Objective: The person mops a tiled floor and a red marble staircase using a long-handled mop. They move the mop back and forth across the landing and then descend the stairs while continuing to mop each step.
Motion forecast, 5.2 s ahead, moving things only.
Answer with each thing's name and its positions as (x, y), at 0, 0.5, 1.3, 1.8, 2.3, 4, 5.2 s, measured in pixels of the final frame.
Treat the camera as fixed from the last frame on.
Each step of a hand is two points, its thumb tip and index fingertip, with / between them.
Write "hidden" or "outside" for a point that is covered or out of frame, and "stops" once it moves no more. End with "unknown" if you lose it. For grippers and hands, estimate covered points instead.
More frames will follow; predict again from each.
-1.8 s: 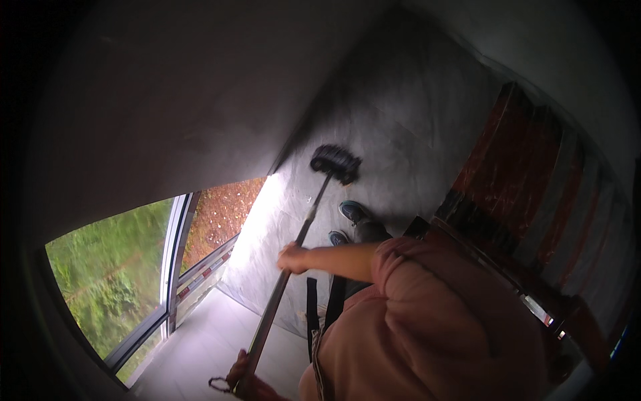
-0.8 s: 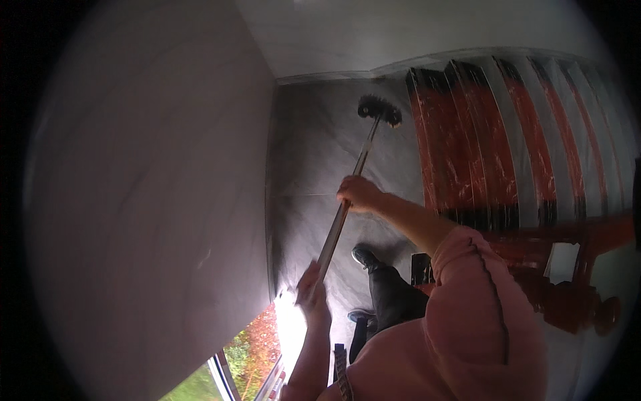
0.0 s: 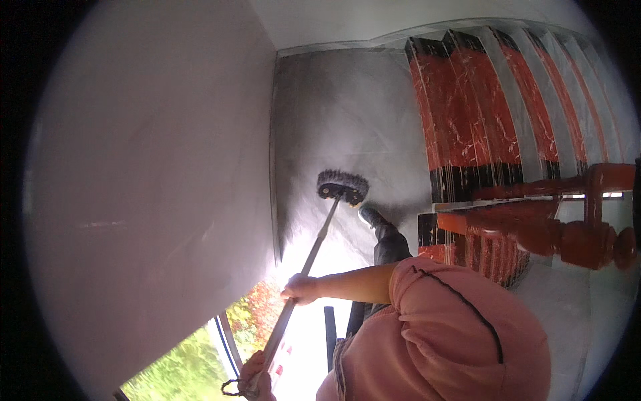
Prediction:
long-handled mop with gray head: (314, 251) (300, 324) (350, 313) (300, 377) (299, 346) (266, 393) (340, 369)
left hand: (262, 368)/(258, 358) outside outside outside outside outside outside
right hand: (292, 299)/(289, 300) (297, 344)/(286, 343) (354, 320)/(349, 321) (310, 382)/(307, 382) (321, 344)/(319, 343) (267, 375)/(266, 375) (357, 359)/(352, 361)

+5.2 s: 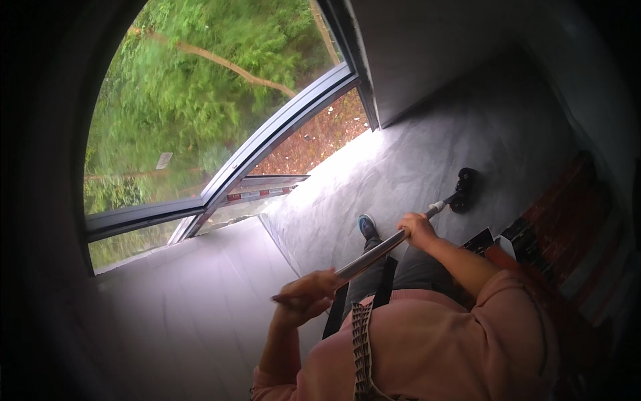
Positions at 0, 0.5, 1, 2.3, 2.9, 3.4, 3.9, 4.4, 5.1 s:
long-handled mop with gray head: (426, 216) (312, 168) (384, 167) (359, 173) (426, 219) (442, 264) (336, 188) (463, 228) (423, 196)
left hand: (326, 304)/(325, 301) (300, 296)/(290, 303) (257, 267)/(248, 262) (231, 169)/(223, 173) (203, 297)/(189, 264) (369, 230)/(374, 230) (316, 264)/(319, 266) unknown
right hand: (400, 234)/(396, 229) (294, 191)/(292, 189) (292, 182)/(298, 180) (306, 149)/(304, 139) (365, 167)/(368, 165) (416, 226)/(417, 225) (307, 151)/(307, 149) (407, 167)/(417, 160) (375, 154)/(373, 152)

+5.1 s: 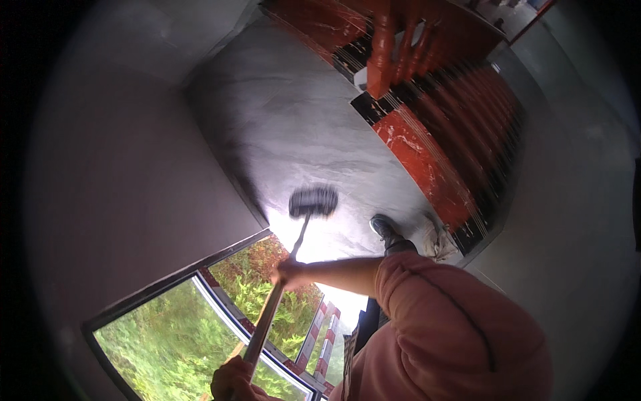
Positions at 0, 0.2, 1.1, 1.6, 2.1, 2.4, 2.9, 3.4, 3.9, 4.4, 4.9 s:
long-handled mop with gray head: (289, 264) (291, 326) (321, 236) (300, 204) (304, 232) (295, 248) (296, 361) (286, 340) (367, 284) (391, 178) (395, 174)
small sliding window pane with taped frame: (330, 344) (330, 344) (330, 344) (330, 344) (330, 344) (330, 344) (330, 344) (330, 344) (330, 344) (342, 368) (345, 357)
left hand: (239, 373)/(245, 374) (275, 374)/(269, 379) (313, 383)/(311, 382) (283, 339)/(286, 341) (344, 356)/(342, 354) (338, 356)/(335, 363) outside outside (372, 396)/(330, 389) (343, 365)/(340, 368) (334, 366)/(332, 371)
right hand: (282, 284)/(281, 284) (287, 334)/(288, 333) (325, 270)/(323, 269) (304, 243)/(301, 242) (319, 263)/(318, 262) (319, 265)/(318, 267) (322, 367)/(320, 369) (301, 367)/(301, 365) (357, 287)/(345, 283) (410, 132)/(401, 121) (427, 128)/(416, 122)

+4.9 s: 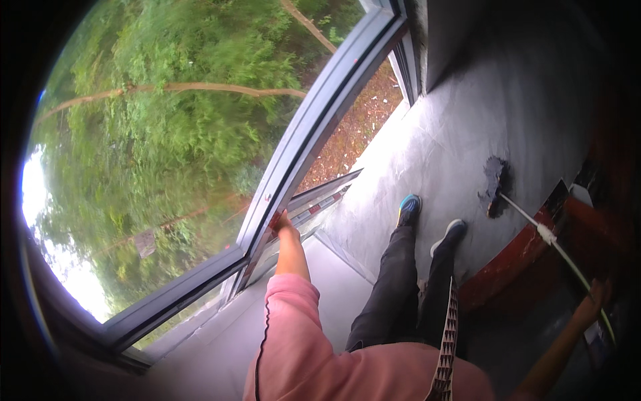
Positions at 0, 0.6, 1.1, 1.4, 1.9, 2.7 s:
small sliding window pane with taped frame: (301, 219) (318, 195) (329, 165) (341, 143) (363, 111) (347, 131)
left hand: (284, 211)/(274, 211) (306, 177)/(302, 178) (336, 132)/(331, 128) (362, 112)/(356, 94) (398, 76)/(381, 55) (408, 176)/(409, 163)
right hand: (597, 292)/(602, 282) (596, 294)/(599, 282) (588, 305)/(595, 294) (588, 305)/(595, 295) (587, 308)/(591, 296) (592, 283)/(599, 275)

